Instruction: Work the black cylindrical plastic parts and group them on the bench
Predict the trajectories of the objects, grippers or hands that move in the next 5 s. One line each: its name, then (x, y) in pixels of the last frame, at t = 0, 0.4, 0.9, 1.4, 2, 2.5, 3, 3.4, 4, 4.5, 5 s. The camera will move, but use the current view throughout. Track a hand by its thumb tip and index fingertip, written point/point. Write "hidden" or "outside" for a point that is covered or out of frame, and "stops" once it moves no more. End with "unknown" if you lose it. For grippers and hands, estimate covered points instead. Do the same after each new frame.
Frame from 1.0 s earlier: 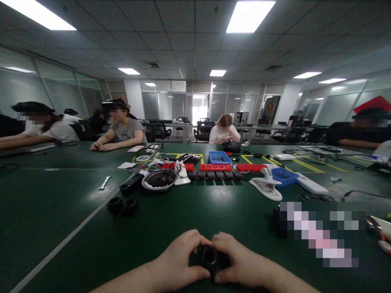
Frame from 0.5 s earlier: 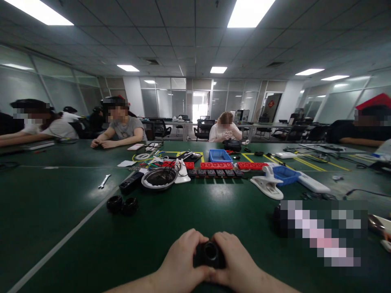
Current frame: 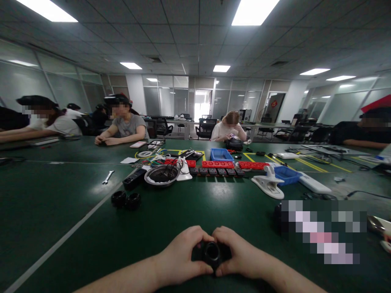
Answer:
left hand: (210, 274)/(214, 246) (209, 272)/(210, 246) (212, 277)/(211, 249) (209, 275)/(214, 248) (209, 273)/(213, 246) (209, 267)/(209, 246) (210, 278)/(212, 250) (207, 267)/(209, 244) (216, 275)/(216, 245) (215, 274)/(216, 242) (213, 265)/(209, 241)
right hand: (215, 280)/(214, 252) (207, 287)/(209, 247) (212, 286)/(216, 254) (218, 274)/(214, 257) (216, 280)/(210, 252) (205, 277)/(215, 252) (215, 281)/(216, 257) (209, 283)/(210, 241) (218, 273)/(218, 253) (217, 280)/(209, 249) (206, 274)/(214, 248)

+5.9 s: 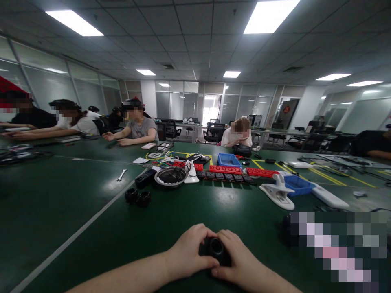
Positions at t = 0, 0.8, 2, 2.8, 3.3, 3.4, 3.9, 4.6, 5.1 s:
black cylindrical plastic fitting: (215, 248) (215, 253) (217, 262) (217, 259) (216, 253) (216, 255) (215, 248) (216, 250) (219, 259)
left hand: (216, 268)/(216, 242) (214, 270)/(220, 249) (214, 280)/(221, 256) (217, 276)/(221, 254) (214, 268)/(223, 246) (214, 271)/(224, 247) (214, 262)/(218, 242) (216, 266)/(215, 246) (219, 282)/(220, 255)
right hand: (215, 277)/(213, 248) (224, 282)/(215, 256) (221, 288)/(221, 264) (220, 283)/(223, 261) (221, 283)/(219, 255) (223, 286)/(219, 257) (210, 268)/(220, 253) (213, 267)/(223, 257) (220, 288)/(223, 263)

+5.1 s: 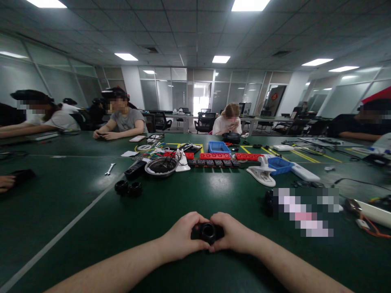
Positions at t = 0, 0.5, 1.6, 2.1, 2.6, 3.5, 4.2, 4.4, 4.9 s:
black cylindrical plastic fitting: (208, 232) (207, 230) (206, 228) (206, 222) (206, 226) (208, 227) (207, 225) stops
left hand: (208, 249)/(209, 228) (205, 243)/(210, 225) (204, 239)/(210, 220) (206, 233)/(206, 218) (208, 241)/(204, 222) (208, 243)/(206, 225) (204, 238)/(205, 222) (205, 238)/(208, 221) (208, 237)/(204, 219)
right hand: (210, 254)/(212, 235) (210, 257)/(207, 230) (213, 244)/(209, 232) (203, 242)/(205, 221) (205, 245)/(212, 232) (204, 255)/(207, 226) (203, 243)/(207, 225) (213, 247)/(205, 227) (203, 245)/(205, 224)

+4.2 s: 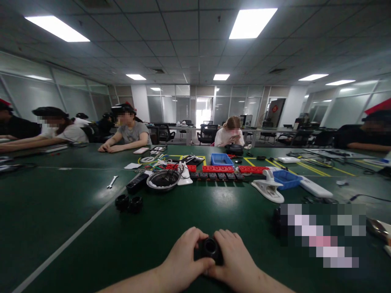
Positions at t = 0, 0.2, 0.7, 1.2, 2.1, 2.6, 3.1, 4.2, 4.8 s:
left hand: (207, 265)/(208, 245) (207, 265)/(211, 244) (210, 263)/(207, 242) (215, 276)/(210, 247) (210, 266)/(212, 248) (210, 266)/(216, 247) (208, 264)/(212, 246) (212, 266)/(217, 243) (207, 262)/(214, 240)
right hand: (205, 271)/(210, 248) (217, 276)/(207, 251) (206, 274)/(208, 246) (217, 276)/(217, 254) (208, 277)/(215, 253) (218, 276)/(216, 256) (215, 280)/(207, 250) (218, 273)/(216, 255) (217, 275)/(209, 253)

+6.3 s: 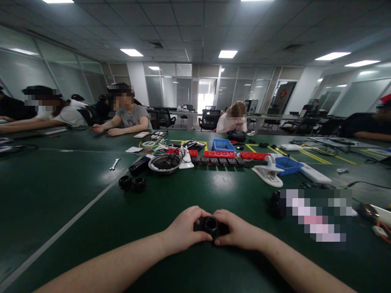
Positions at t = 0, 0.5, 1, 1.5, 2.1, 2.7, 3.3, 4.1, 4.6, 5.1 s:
left hand: (210, 239)/(211, 222) (210, 235)/(209, 220) (210, 237)/(217, 217) (210, 234)/(206, 218) (211, 234)/(210, 217) (209, 238)/(216, 220) (209, 238)/(215, 217) (210, 234)/(216, 213) (209, 237)/(209, 218) (209, 241)/(216, 221)
right hand: (216, 247)/(210, 230) (206, 242)/(212, 224) (219, 244)/(211, 227) (204, 240)/(214, 224) (209, 241)/(215, 227) (217, 243)/(214, 230) (215, 246)/(208, 224) (214, 247)/(207, 218) (207, 243)/(215, 230) (215, 244)/(212, 230)

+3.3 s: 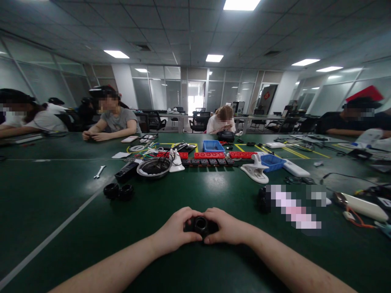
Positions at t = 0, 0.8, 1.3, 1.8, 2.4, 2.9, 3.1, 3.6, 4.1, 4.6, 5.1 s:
left hand: (200, 239)/(205, 218) (200, 236)/(206, 214) (200, 238)/(199, 220) (199, 242)/(206, 222) (201, 240)/(198, 215) (200, 238)/(199, 219) (200, 233)/(195, 217) (196, 238)/(203, 217) (199, 239)/(200, 204) (200, 238)/(197, 222) (196, 231)/(203, 213)
right hand: (205, 247)/(199, 226) (205, 248)/(197, 220) (198, 245)/(206, 231) (206, 245)/(203, 231) (196, 245)/(200, 221) (200, 244)/(205, 228) (196, 238)/(204, 225) (205, 239)/(204, 230) (199, 243)/(198, 219) (201, 242)/(204, 228) (206, 243)/(199, 225)

